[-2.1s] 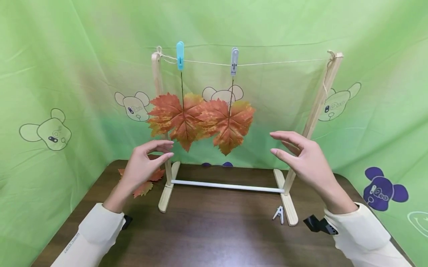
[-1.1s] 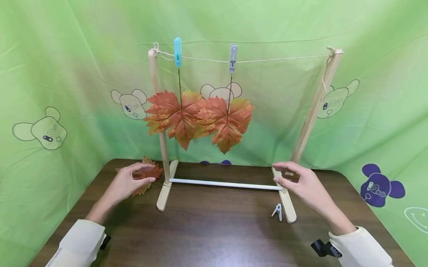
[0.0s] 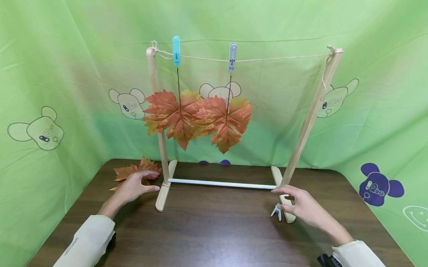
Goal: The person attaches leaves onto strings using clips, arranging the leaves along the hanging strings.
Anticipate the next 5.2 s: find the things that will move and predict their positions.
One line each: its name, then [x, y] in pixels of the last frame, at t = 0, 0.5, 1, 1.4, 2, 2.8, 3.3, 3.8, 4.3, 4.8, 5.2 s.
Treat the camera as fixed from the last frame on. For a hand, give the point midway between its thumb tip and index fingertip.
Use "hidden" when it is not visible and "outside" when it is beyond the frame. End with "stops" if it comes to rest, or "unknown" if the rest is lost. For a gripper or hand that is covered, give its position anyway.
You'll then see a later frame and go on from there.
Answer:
orange artificial maple leaf: [136, 172] [136, 172] [136, 172] [136, 172] [136, 172] [137, 171] [130, 179] [126, 185] [125, 185] [123, 191] [128, 203]
pale gray clothespin: [277, 211] [277, 211] [277, 211] [276, 211] [278, 210] [275, 211] [273, 212] [272, 211] [271, 210] [270, 207] [270, 202]
left hand: [170, 180] [172, 183] [173, 186] [172, 186] [172, 186] [169, 188] [167, 189] [168, 189] [165, 192] [166, 190] [170, 185]
right hand: [285, 199] [286, 211] [285, 215] [283, 214] [286, 210] [283, 212] [281, 213] [278, 213] [279, 213] [278, 210] [277, 203]

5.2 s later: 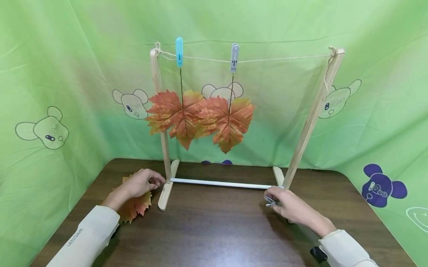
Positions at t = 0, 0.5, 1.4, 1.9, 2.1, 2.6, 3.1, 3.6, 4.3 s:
orange artificial maple leaf: [132, 200] [143, 200] [169, 191] [191, 185] [197, 183] [216, 176] [233, 164] [247, 154] [257, 143]
pale gray clothespin: [272, 202] [272, 193] [271, 171] [271, 157] [271, 152] [273, 140] [278, 127] [285, 118] [288, 107]
left hand: [172, 185] [183, 183] [214, 173] [233, 161] [238, 157] [252, 147] [267, 130] [278, 114] [281, 101]
right hand: [278, 203] [279, 191] [280, 171] [280, 158] [280, 152] [282, 139] [288, 125] [294, 117] [297, 106]

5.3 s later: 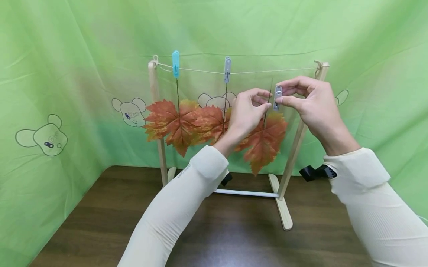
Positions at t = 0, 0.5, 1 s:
pale gray clothespin: [278, 97] [281, 86] [283, 70]
right hand: [286, 94] [289, 82] [294, 63]

